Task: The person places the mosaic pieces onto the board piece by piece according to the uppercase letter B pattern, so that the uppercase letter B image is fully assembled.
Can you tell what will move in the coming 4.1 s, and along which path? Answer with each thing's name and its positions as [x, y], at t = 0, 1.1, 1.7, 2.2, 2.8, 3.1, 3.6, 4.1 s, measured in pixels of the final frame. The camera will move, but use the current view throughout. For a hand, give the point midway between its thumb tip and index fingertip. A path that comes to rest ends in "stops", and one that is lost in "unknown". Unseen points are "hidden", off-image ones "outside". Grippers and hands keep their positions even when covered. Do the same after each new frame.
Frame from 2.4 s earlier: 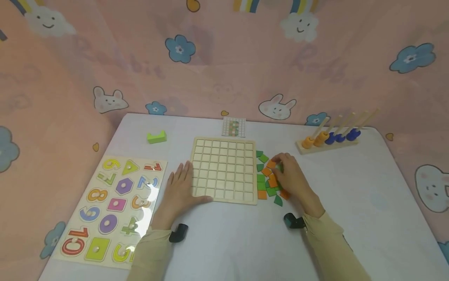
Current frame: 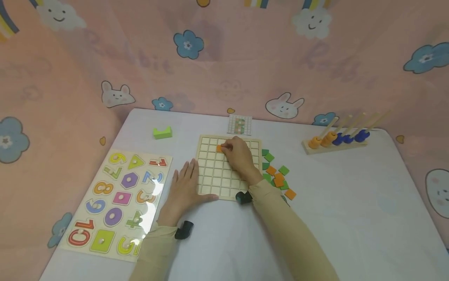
light green square tile: [269, 157] [269, 157] [268, 157] [268, 158] [264, 150] [251, 152] [234, 150] [229, 149]
right hand: [228, 148] [275, 147] [275, 156] [273, 156] [268, 150] [256, 150] [241, 149] [236, 148]

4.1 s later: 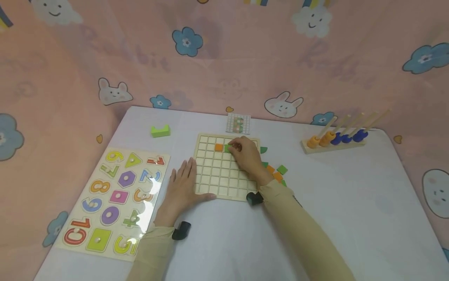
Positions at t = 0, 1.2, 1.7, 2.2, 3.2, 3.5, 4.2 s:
dark green quarter-circle tile: [264, 149] [264, 149] [264, 149] [264, 152] [254, 148] [245, 151] [236, 149]
right hand: [235, 147] [241, 151] [264, 149] [269, 153] [257, 147] [253, 150] [245, 148]

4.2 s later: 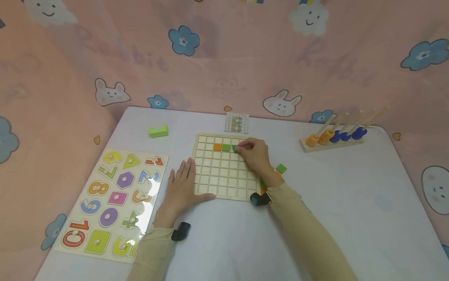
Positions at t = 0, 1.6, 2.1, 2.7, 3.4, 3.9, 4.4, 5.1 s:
light green square tile: [264, 176] [264, 176] [264, 176] [265, 176] [249, 160] [227, 159] [219, 155] [216, 154]
right hand: [244, 147] [274, 149] [269, 168] [269, 176] [254, 160] [236, 158] [228, 154] [224, 153]

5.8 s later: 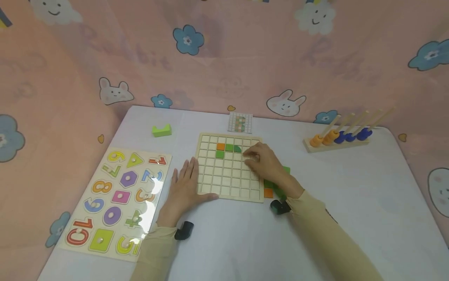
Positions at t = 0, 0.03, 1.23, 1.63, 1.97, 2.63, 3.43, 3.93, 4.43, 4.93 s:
orange square tile: hidden hidden [276, 169] [272, 162] [256, 161] [238, 156] stops
right hand: [250, 158] [252, 159] [282, 171] [277, 163] [262, 160] [246, 155] [246, 156] [252, 161] [269, 167] [283, 174]

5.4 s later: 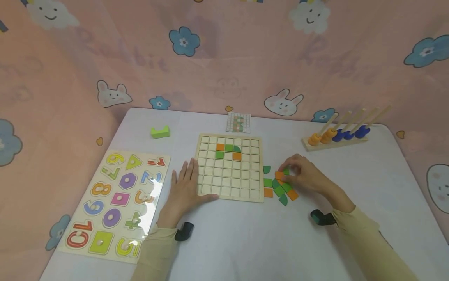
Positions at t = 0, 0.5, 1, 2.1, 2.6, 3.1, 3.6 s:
orange square tile: [280, 176] [264, 163] [232, 162] [219, 163] stops
right hand: [285, 176] [269, 164] [240, 161] [231, 163] [264, 164] [288, 170] [289, 167]

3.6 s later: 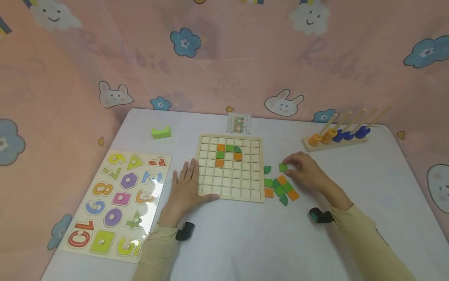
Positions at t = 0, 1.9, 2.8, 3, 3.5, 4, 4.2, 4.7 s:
light green square tile: [283, 167] [228, 164] stops
dark green quarter-circle tile: [267, 169] [267, 169] [267, 169] [267, 169] [250, 164] [238, 165] stops
right hand: [289, 167] [238, 164] [273, 170] [274, 167] [258, 163] [245, 163] stops

